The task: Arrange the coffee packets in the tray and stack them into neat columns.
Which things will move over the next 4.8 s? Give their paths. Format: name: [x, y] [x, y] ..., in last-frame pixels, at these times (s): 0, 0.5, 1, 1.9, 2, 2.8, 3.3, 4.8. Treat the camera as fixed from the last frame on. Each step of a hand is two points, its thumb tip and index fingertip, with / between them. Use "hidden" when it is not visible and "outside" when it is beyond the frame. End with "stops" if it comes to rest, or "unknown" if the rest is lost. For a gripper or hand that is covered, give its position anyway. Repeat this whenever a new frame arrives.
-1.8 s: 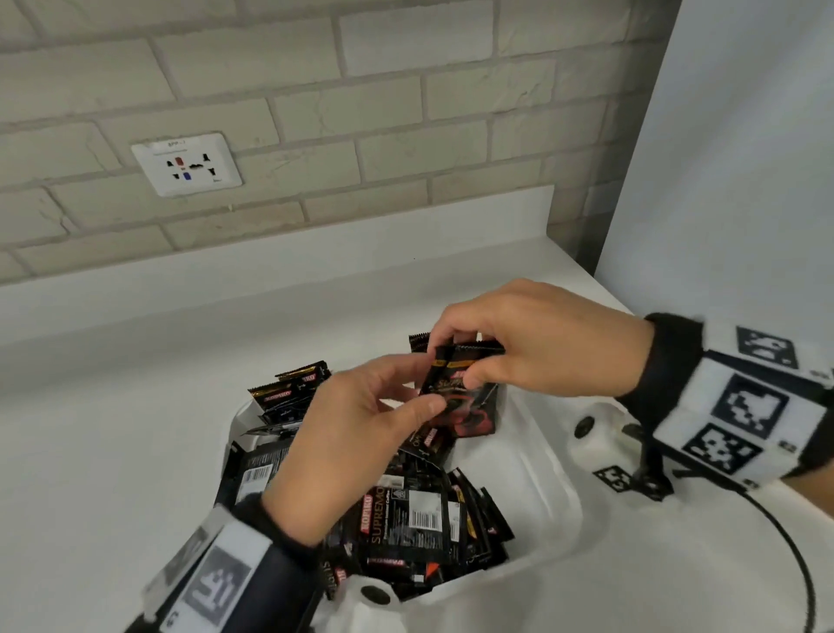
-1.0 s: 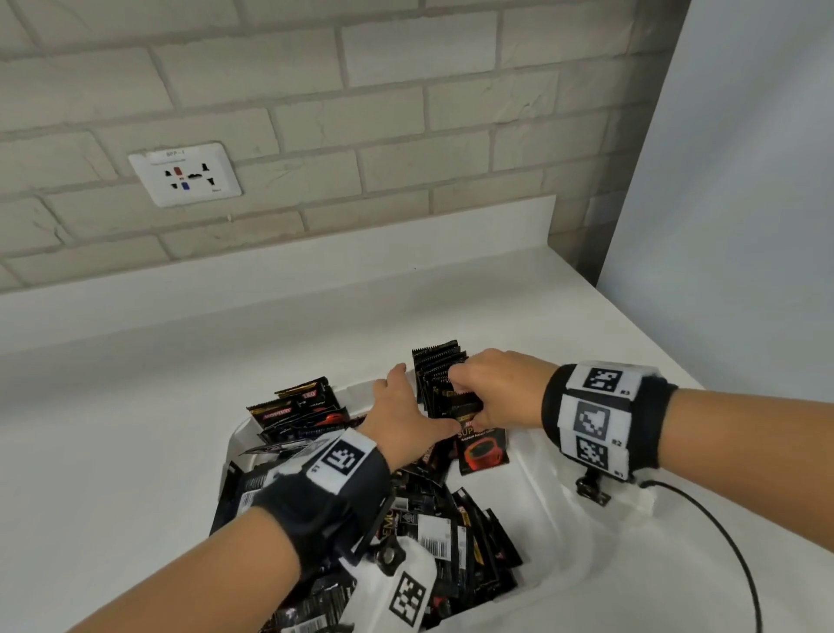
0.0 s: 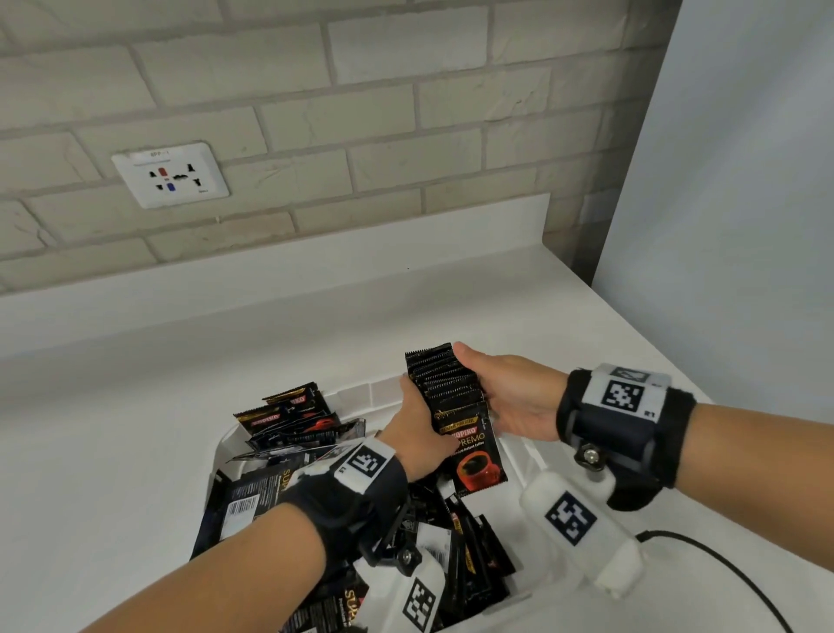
small stack of black coffee packets: [474, 452] [464, 458] [432, 475] stops
handful of black Kopiko coffee packets: [410, 577] [410, 577] [410, 577] [391, 564] [389, 560] [367, 583] [431, 525] [185, 469]
left hand: [461, 432]/[421, 370] [461, 438]/[409, 362] [354, 468]/[374, 411] outside/[343, 531] outside/[343, 528] outside/[332, 533] outside/[284, 463] [161, 476]/[161, 464]
right hand: [451, 345]/[431, 382] [460, 339]/[435, 375] [490, 444]/[464, 434] [415, 556]/[427, 486] [412, 560]/[423, 490] [417, 559]/[395, 461] [492, 500]/[448, 368] [443, 567]/[406, 556]

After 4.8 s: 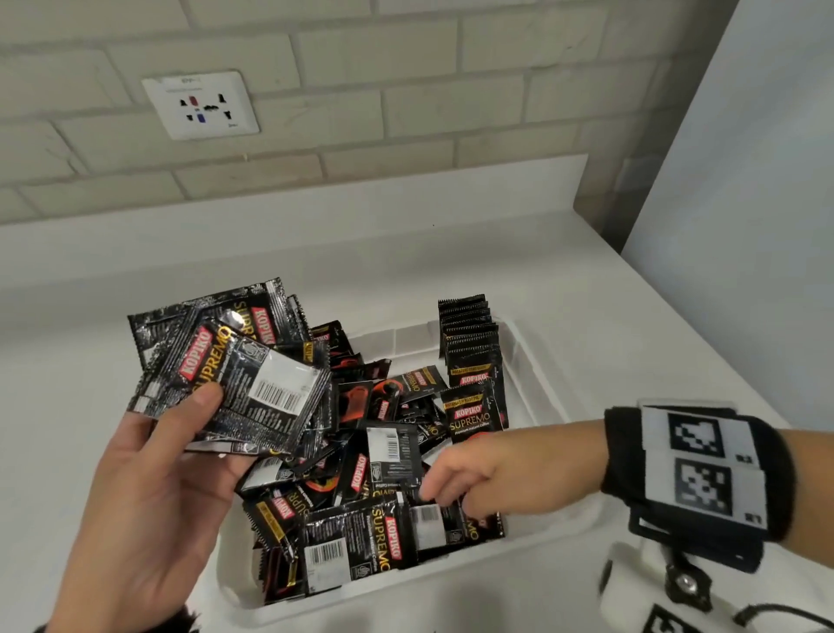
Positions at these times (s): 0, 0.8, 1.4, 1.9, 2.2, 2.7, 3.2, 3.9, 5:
small stack of black coffee packets: [472, 402] [474, 416] [485, 382] [491, 405] hidden hidden hidden hidden hidden
handful of black Kopiko coffee packets: [235, 372] [267, 369] [271, 367] [379, 360] [439, 361] [438, 373] [452, 379] [426, 404] [372, 401]
black coffee packet with barcode: [443, 522] [523, 473] stops
left hand: [205, 385]/[206, 374] [244, 384]/[245, 367] [248, 394]/[256, 384] [373, 373]/[364, 339] [446, 385]/[421, 328] [439, 388]/[418, 341] [436, 383]/[442, 364] [413, 411]/[443, 361] [353, 382]/[392, 387]
right hand: [464, 496]/[426, 486] [482, 439]/[455, 442] [484, 424]/[473, 428] [484, 359]/[475, 357] [462, 386]/[481, 346] [473, 389]/[477, 367] [475, 406]/[470, 377] [443, 417]/[426, 409] [455, 374]/[448, 369]

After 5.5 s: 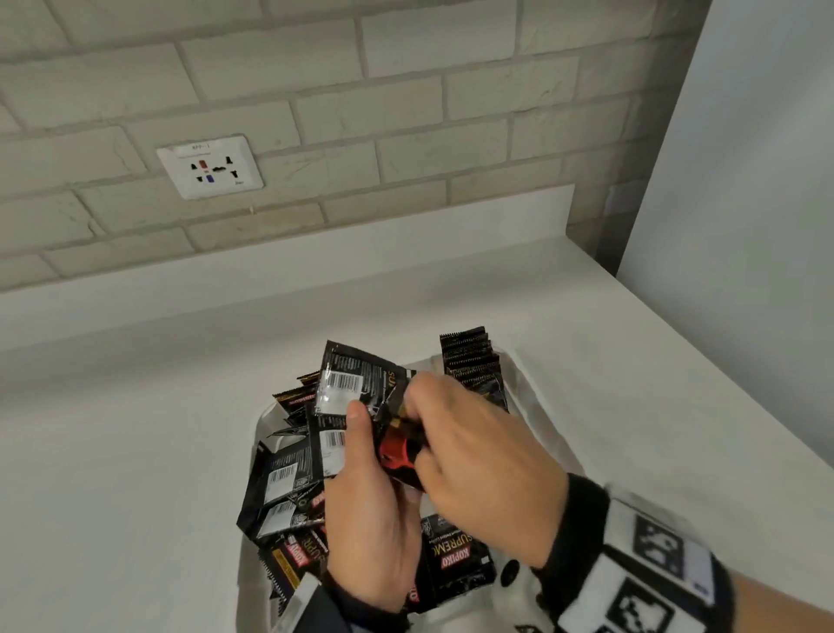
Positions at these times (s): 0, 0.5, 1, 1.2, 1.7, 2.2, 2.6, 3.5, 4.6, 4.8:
handful of black Kopiko coffee packets: [358, 405] [365, 413] [361, 408] [368, 407] [379, 403] [370, 417] [357, 440] [360, 456] [274, 426] [281, 419]
few black Kopiko coffee packets: [401, 448] [417, 445] [442, 464] [447, 463] [458, 468] [457, 470] [443, 464] [447, 462] [498, 440] [494, 432]
left hand: [361, 400]/[413, 405] [415, 422]/[427, 404] [418, 438]/[426, 418] [421, 433]/[427, 410] [420, 432]/[444, 425] [398, 431]/[424, 421] [373, 425]/[404, 416] [406, 452]/[436, 449] [306, 422]/[334, 418] [316, 414]/[333, 411]
right hand: [407, 428]/[410, 407] [380, 473]/[394, 415] [421, 456]/[417, 379] [423, 457]/[424, 378] [433, 456]/[456, 416] [443, 451]/[455, 432] [430, 441]/[447, 424] [444, 435]/[438, 420] [485, 418]/[480, 394] [486, 415]/[486, 391]

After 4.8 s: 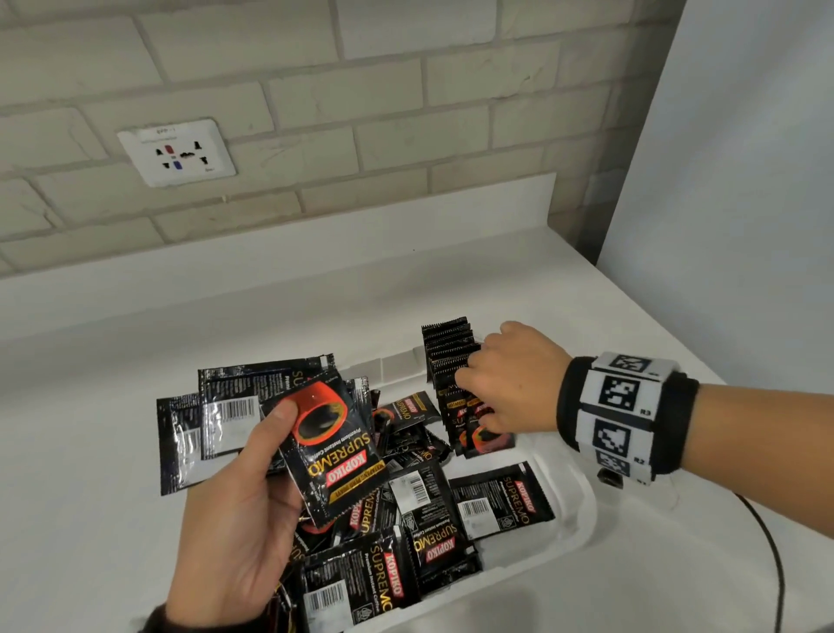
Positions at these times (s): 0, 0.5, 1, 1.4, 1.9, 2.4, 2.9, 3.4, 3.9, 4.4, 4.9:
handful of black Kopiko coffee packets: [254, 418] [276, 420] [311, 413] [349, 415] [364, 418] [433, 450] [442, 417] [427, 420] [413, 429] [385, 438] [407, 434]
few black Kopiko coffee packets: [477, 424] [485, 433] [488, 442] [492, 453] stops
black coffee packet with red cup: [326, 446] [345, 448] [391, 444] [477, 389] [501, 351] [475, 389] [498, 363] [473, 370] [455, 372] [539, 361] [517, 369]
left hand: [292, 412]/[311, 408] [313, 411]/[326, 412] [358, 412]/[383, 402] [364, 405]/[388, 401] [400, 416]/[386, 390] [476, 479]/[454, 425] [379, 454]/[374, 350] [438, 419]/[437, 392] [421, 439]/[424, 412] [406, 439]/[399, 408] [441, 451]/[425, 392]
right hand: [468, 406]/[468, 383] [468, 398]/[471, 350] [411, 439]/[418, 412] [460, 408]/[452, 369] [506, 367]/[490, 367] [467, 382]/[413, 383] [457, 416]/[440, 373] [438, 408]/[418, 379] [469, 399]/[462, 414] [569, 387]/[546, 354] [544, 364]/[540, 312]

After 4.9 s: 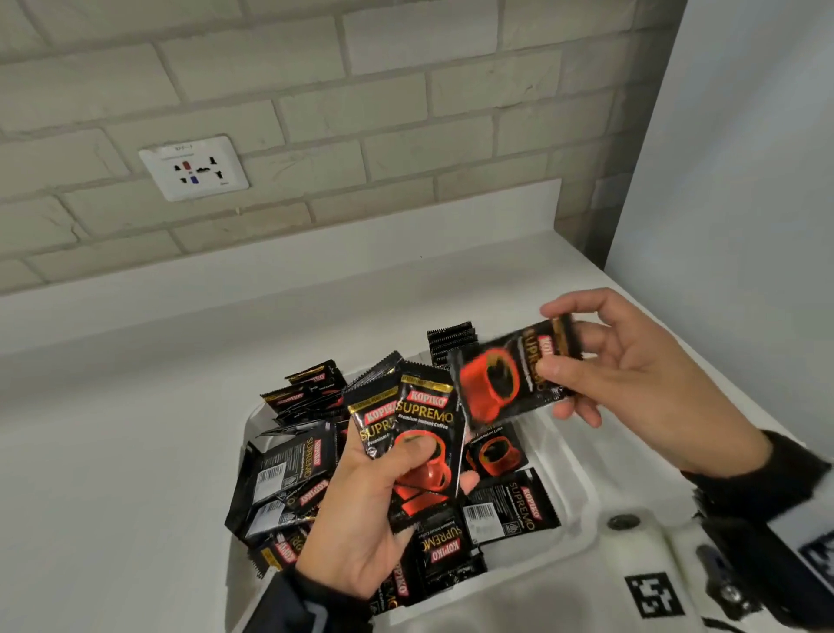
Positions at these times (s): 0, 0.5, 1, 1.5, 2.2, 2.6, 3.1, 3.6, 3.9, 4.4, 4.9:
handful of black Kopiko coffee packets: [410, 435] [401, 426] [404, 424] [344, 429] [347, 434] [384, 431] [403, 429] [412, 406] [450, 390] [454, 382] [503, 389]
black coffee packet with red cup: [516, 371] [469, 436] [479, 433] [494, 439] [492, 444] [495, 452] stops
left hand: [443, 452]/[428, 394] [438, 434]/[443, 409] [432, 421]/[438, 410] [351, 410]/[364, 404] [351, 432]/[360, 415] [399, 426]/[402, 396] [403, 409]/[426, 395] [425, 410]/[432, 387] [468, 401]/[474, 392] [459, 391]/[458, 362] [499, 409]/[503, 395]
right hand: [541, 365]/[538, 316] [462, 408]/[456, 391] [473, 403]/[473, 390] [478, 419]/[487, 409] [486, 405]/[482, 390] [449, 399]/[462, 392] [480, 375]/[475, 345] [445, 431]/[444, 400] [441, 405]/[436, 392] [473, 360]/[511, 249] [482, 389]/[441, 340]

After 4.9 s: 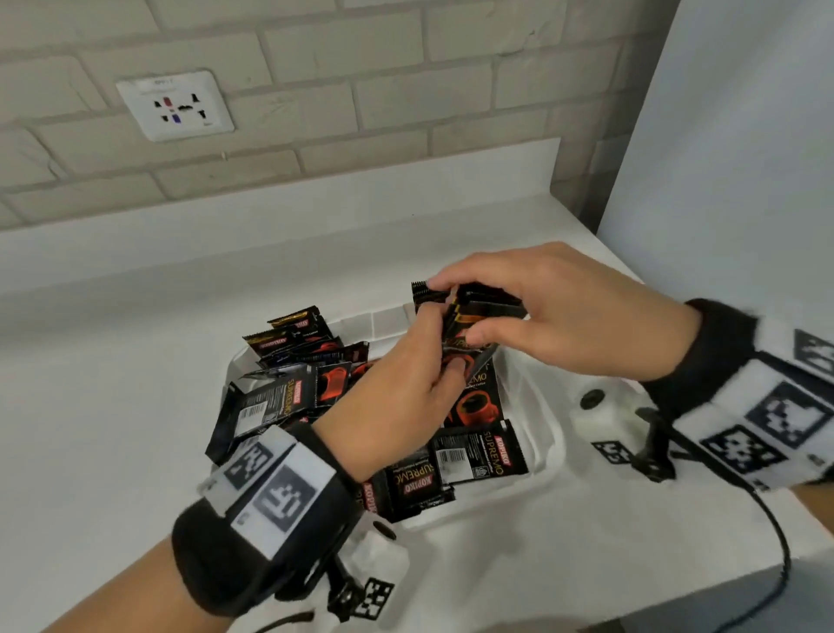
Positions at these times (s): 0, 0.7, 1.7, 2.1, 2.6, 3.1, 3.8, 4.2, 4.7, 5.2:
row of upright black coffee packets: [430, 295] [430, 295] [430, 295] [443, 313] [439, 312] [439, 314] [442, 319] stops
handful of black Kopiko coffee packets: [476, 326] [476, 387] [468, 380] [462, 389] [453, 375] [459, 373] [466, 386] [466, 388] [461, 377] [460, 377]
left hand: [473, 347]/[475, 332] [465, 469]/[505, 447] [473, 411]/[488, 398] [471, 391]/[458, 407] [461, 390]/[426, 361] [463, 383]/[416, 303] [455, 338]/[403, 304] unknown
right hand: [455, 325]/[417, 276] [464, 363]/[441, 350] [470, 295]/[473, 253] [473, 315]/[463, 296] [459, 337]/[446, 325] [447, 356]/[435, 335] [463, 306]/[438, 313] [462, 223]/[465, 256] [456, 248]/[437, 292] [452, 252]/[417, 296]

